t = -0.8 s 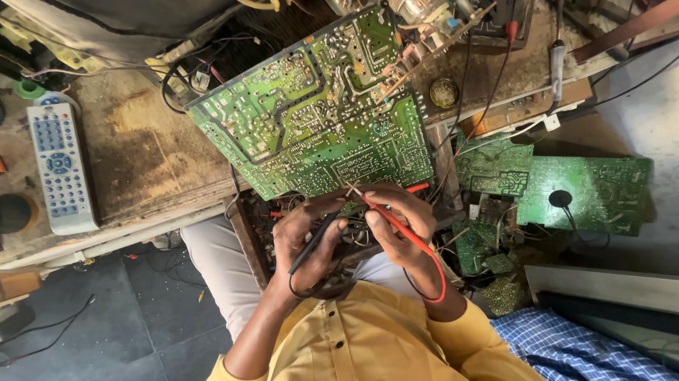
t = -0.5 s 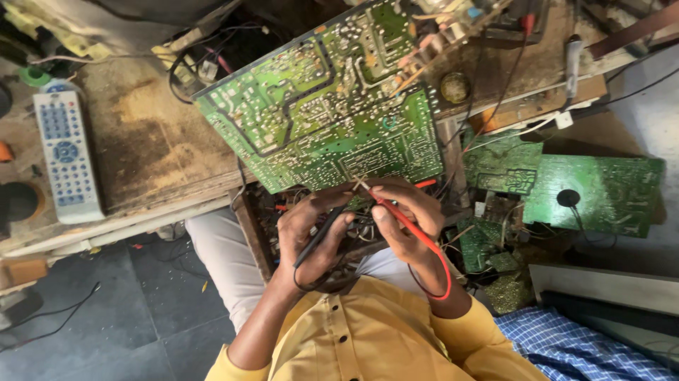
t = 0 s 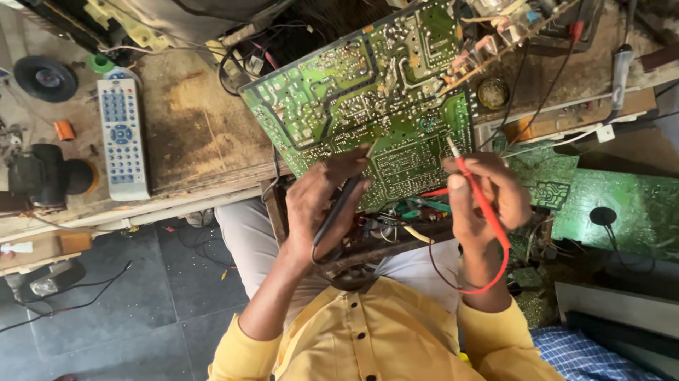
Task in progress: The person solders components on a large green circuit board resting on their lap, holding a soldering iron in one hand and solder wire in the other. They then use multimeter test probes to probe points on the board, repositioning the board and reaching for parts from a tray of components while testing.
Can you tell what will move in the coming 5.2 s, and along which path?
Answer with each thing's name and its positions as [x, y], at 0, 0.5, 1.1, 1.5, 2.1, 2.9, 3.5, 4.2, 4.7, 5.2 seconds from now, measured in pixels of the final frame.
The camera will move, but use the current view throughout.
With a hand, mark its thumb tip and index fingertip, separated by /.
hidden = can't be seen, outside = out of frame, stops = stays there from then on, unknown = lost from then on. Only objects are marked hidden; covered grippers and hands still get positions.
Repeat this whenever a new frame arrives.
red multimeter probe: [481, 199] [465, 165] [461, 170] [465, 168] [464, 169] [450, 183] [452, 189] [466, 187] stops
black multimeter probe: [338, 204] [334, 155] [343, 140] [351, 134] [349, 130] [336, 145] [337, 145] [343, 139] stops
left hand: [368, 180]/[362, 162] [367, 137]/[364, 116] [370, 120]/[370, 98] [378, 114]/[378, 94] [377, 108]/[376, 88] [361, 122]/[362, 104] [362, 123]/[363, 106] [367, 116]/[367, 99] stops
right hand: [457, 173]/[474, 159] [438, 140]/[450, 129] [432, 149]/[443, 138] [435, 149]/[447, 136] [434, 147]/[444, 137] [419, 162]/[428, 150] [420, 167]/[427, 155] [436, 153]/[441, 149] [436, 150]/[442, 145] [430, 150]/[435, 146]

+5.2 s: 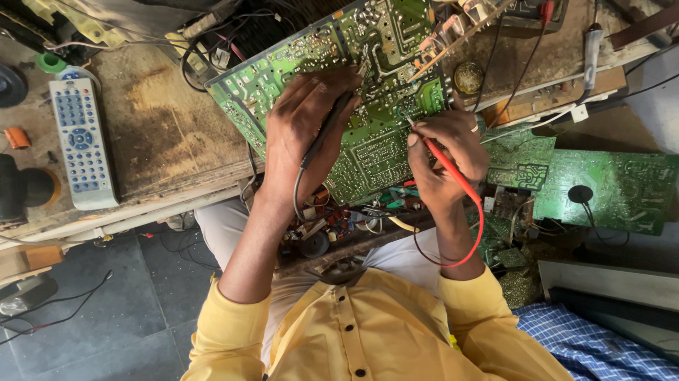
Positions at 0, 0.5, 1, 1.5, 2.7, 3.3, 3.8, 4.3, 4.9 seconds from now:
right hand: [415, 133]/[420, 128] [412, 129]/[419, 124] [413, 128]/[419, 122] [416, 132]/[422, 128] [424, 123]/[432, 120] [424, 124]/[432, 120] [424, 128]/[430, 125] [421, 128]/[427, 126] [418, 127]/[423, 124]

